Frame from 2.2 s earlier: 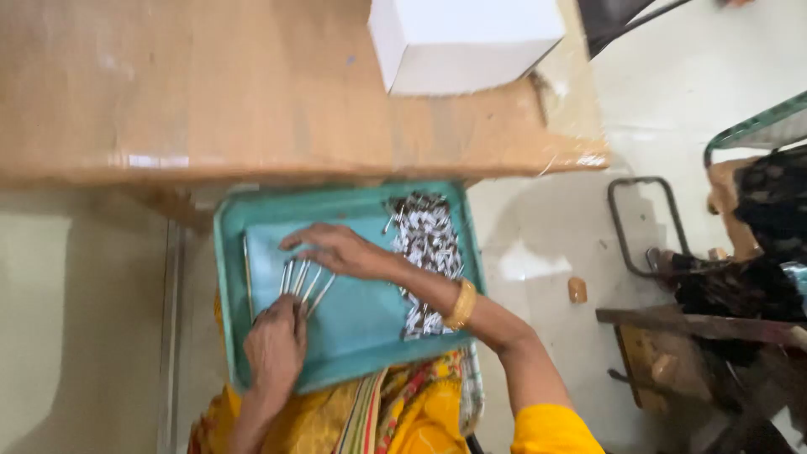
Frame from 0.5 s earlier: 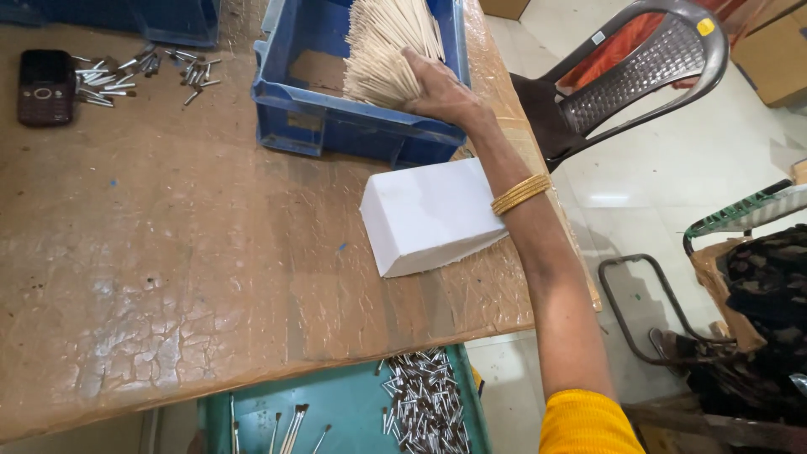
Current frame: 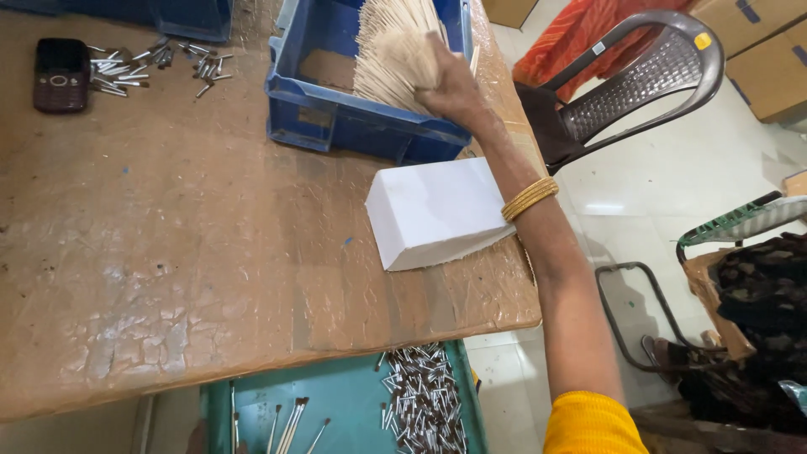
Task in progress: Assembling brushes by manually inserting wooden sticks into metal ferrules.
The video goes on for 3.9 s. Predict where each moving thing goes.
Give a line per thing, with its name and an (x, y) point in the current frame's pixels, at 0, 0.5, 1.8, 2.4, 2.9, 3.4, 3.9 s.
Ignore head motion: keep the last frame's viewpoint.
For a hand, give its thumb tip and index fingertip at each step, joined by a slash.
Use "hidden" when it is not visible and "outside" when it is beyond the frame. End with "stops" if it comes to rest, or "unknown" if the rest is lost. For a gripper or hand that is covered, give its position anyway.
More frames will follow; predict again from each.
white cardboard box: (439, 212) (439, 212) (439, 212) (439, 212) (439, 212) (439, 212) (451, 191)
bundle of wooden sticks: (406, 61) (464, 55) (318, 252) (328, 259) (343, 356) (517, 294) (527, 282)
right hand: (416, 87)/(417, 45) (444, 40)/(446, 24) (303, 279)/(301, 246) (309, 305)/(301, 263) (360, 431)/(385, 397) (503, 271)/(519, 273) (508, 256)/(519, 262)

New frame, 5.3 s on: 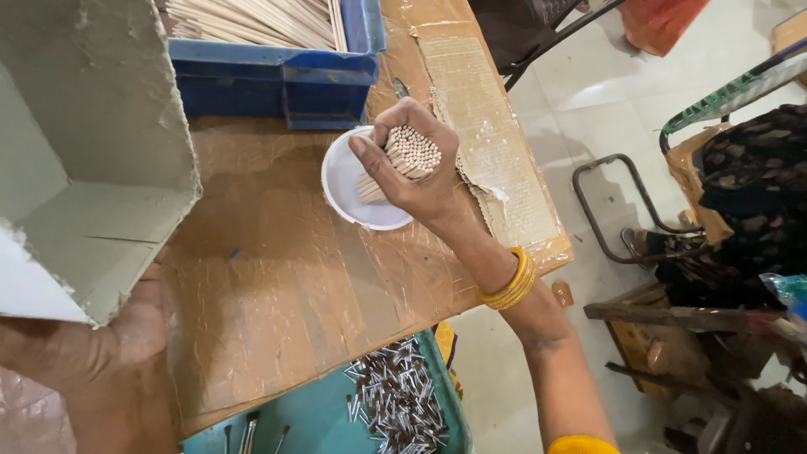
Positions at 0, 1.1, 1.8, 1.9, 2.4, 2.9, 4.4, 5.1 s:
white cardboard box: (88, 158) (329, 158) (331, 183) (319, 209) (319, 209) hidden hidden hidden
bundle of wooden sticks: (402, 160) (575, 138) (574, 201) (561, 244) outside outside outside outside
left hand: outside/(37, 212) (277, 268)/(198, 174) (323, 285)/(258, 197) (306, 314)/(208, 235) outside outside outside outside
right hand: (355, 140)/(376, 140) (621, 75)/(626, 89) (564, 167)/(579, 169) (547, 211)/(564, 213) outside (347, 427)/(316, 425) (354, 415)/(361, 412) (359, 330)/(358, 329)

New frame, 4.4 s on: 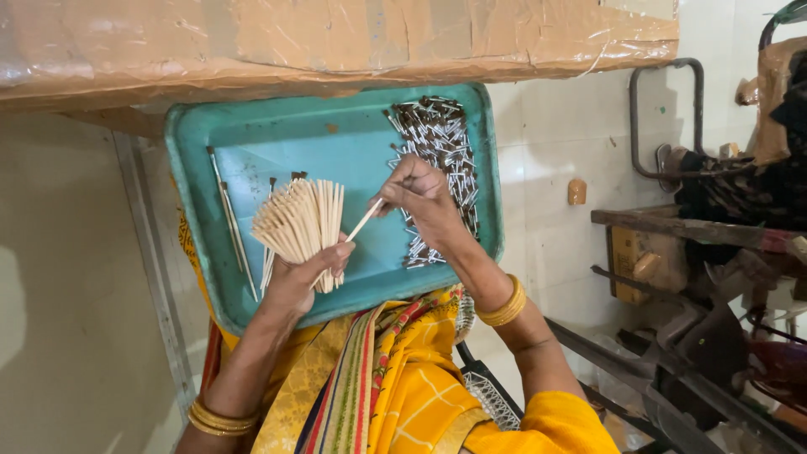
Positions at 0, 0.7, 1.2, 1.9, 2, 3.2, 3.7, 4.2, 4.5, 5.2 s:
bundle of wooden sticks: (304, 230) (287, 232) (283, 230) (285, 229) (289, 225) (317, 241) (273, 248) (276, 242) (335, 266) (265, 251)
metal ferrule with bristles: (380, 203) (330, 211) (330, 211) (330, 211) (330, 211) hidden hidden hidden hidden hidden
metal ferrule with bristles: hidden hidden (356, 182) (394, 169) (385, 180) (361, 214) (323, 221) stops
metal ferrule with bristles: hidden hidden hidden hidden hidden hidden hidden (356, 193) (350, 212) (343, 214)
left hand: (344, 248)/(340, 239) (321, 249)/(312, 239) (321, 243)/(323, 234) (321, 240)/(318, 224) (324, 237)/(321, 221) (347, 259)/(333, 242) (308, 260)/(297, 245) (316, 254)/(317, 243) (337, 265)/(319, 247) (303, 265)/(292, 252)
right hand: (388, 186)/(394, 187) (391, 133)/(391, 132) (370, 167)/(365, 166) (380, 170)/(381, 168) (378, 176)/(371, 164) (368, 197)/(369, 201) (379, 145)/(366, 124) (367, 176)/(363, 182) (361, 194)/(360, 198) (392, 158)/(384, 145)

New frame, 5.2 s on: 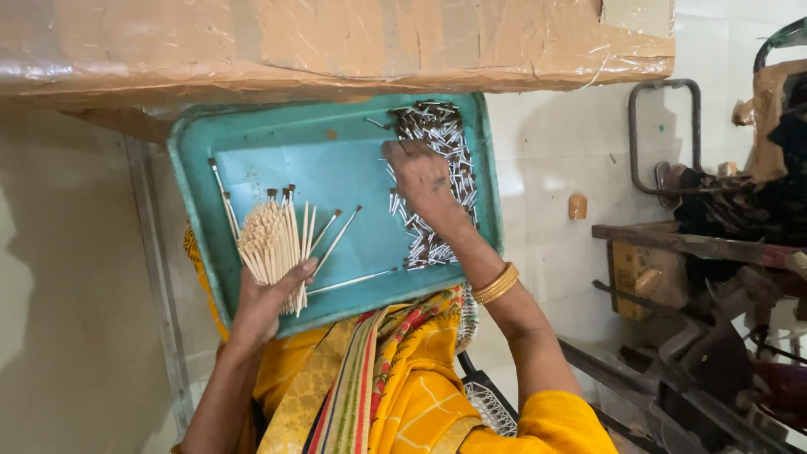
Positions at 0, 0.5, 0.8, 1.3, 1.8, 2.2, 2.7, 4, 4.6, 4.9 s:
bundle of wooden sticks: (274, 248) (263, 239) (280, 240) (325, 260) (267, 248) (282, 242) (318, 262) (318, 259) (280, 243) (293, 236)
metal ferrule with bristles: hidden (369, 164) (360, 199) (346, 211) (347, 216) hidden hidden hidden hidden hidden
metal ferrule with bristles: hidden hidden hidden hidden (362, 139) (358, 205) (343, 204) hidden hidden hidden
left hand: (310, 264)/(300, 251) (304, 252)/(301, 239) (318, 258)/(319, 244) (325, 271)/(313, 246) (306, 261)/(300, 246) (320, 257)/(321, 246) (325, 274)/(312, 248) (323, 271)/(318, 246) (316, 260)/(310, 242) (330, 249)/(329, 243)
right hand: (399, 163)/(391, 150) (364, 167)/(371, 158) (374, 181)/(370, 185) (351, 198)/(353, 205) (359, 145)/(360, 138) (366, 187)/(364, 192) (367, 188)/(366, 183) (359, 201)/(358, 200) (395, 138)/(400, 128) (383, 166)/(379, 167)

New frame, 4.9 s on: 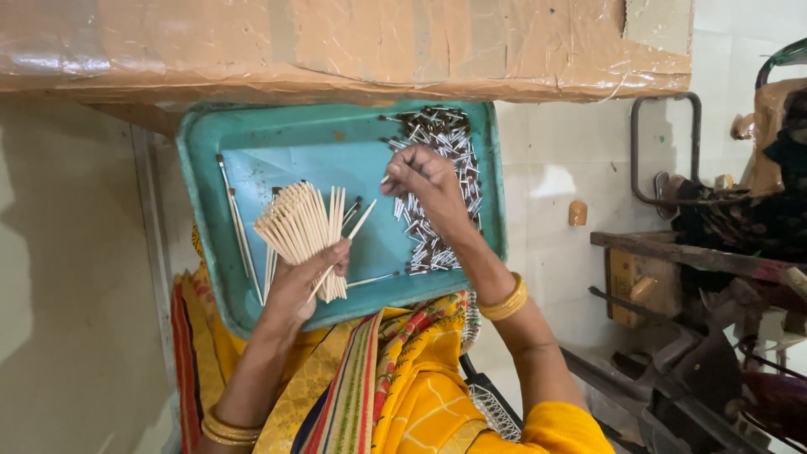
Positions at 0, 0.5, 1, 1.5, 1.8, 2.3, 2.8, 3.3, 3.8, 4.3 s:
bundle of wooden sticks: (304, 233) (308, 233) (299, 235) (334, 255) (294, 233) (318, 251) (280, 255) (269, 248) (288, 237) (333, 253)
metal ferrule with bristles: (386, 180) (382, 204) (378, 208) (369, 205) (373, 188) (359, 208) (333, 191) stops
metal ferrule with bristles: hidden hidden hidden hidden hidden hidden hidden hidden (374, 178) (369, 214)
left hand: (341, 247)/(340, 241) (349, 250)/(341, 243) (341, 252)/(337, 244) (356, 254)/(343, 235) (340, 245)/(338, 240) (347, 259)/(335, 242) (314, 269)/(306, 259) (306, 260)/(301, 248) (326, 251)/(326, 241) (351, 260)/(339, 244)
right hand: (397, 166)/(392, 167) (391, 188)/(393, 194) (388, 198)/(390, 199) (373, 190)/(382, 197) (391, 176)/(374, 180) (367, 195)/(370, 198) (398, 159)/(395, 136) (403, 144)/(399, 139) (382, 168)/(379, 168) (376, 200)/(374, 209)

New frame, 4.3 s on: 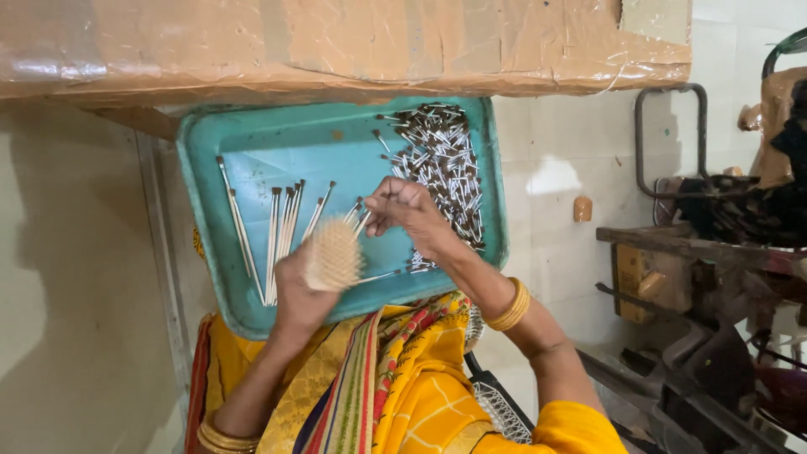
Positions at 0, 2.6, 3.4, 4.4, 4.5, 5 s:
bundle of wooden sticks: (332, 255) hidden (322, 193) (291, 216) stops
metal ferrule with bristles: hidden hidden (395, 179) (363, 181) (363, 186) (369, 192)
right hand: (374, 201)/(372, 210) (108, 275)/(84, 256) (402, 168)/(402, 172) (372, 165)/(371, 169) (371, 172)/(371, 176) (377, 174)/(379, 180)

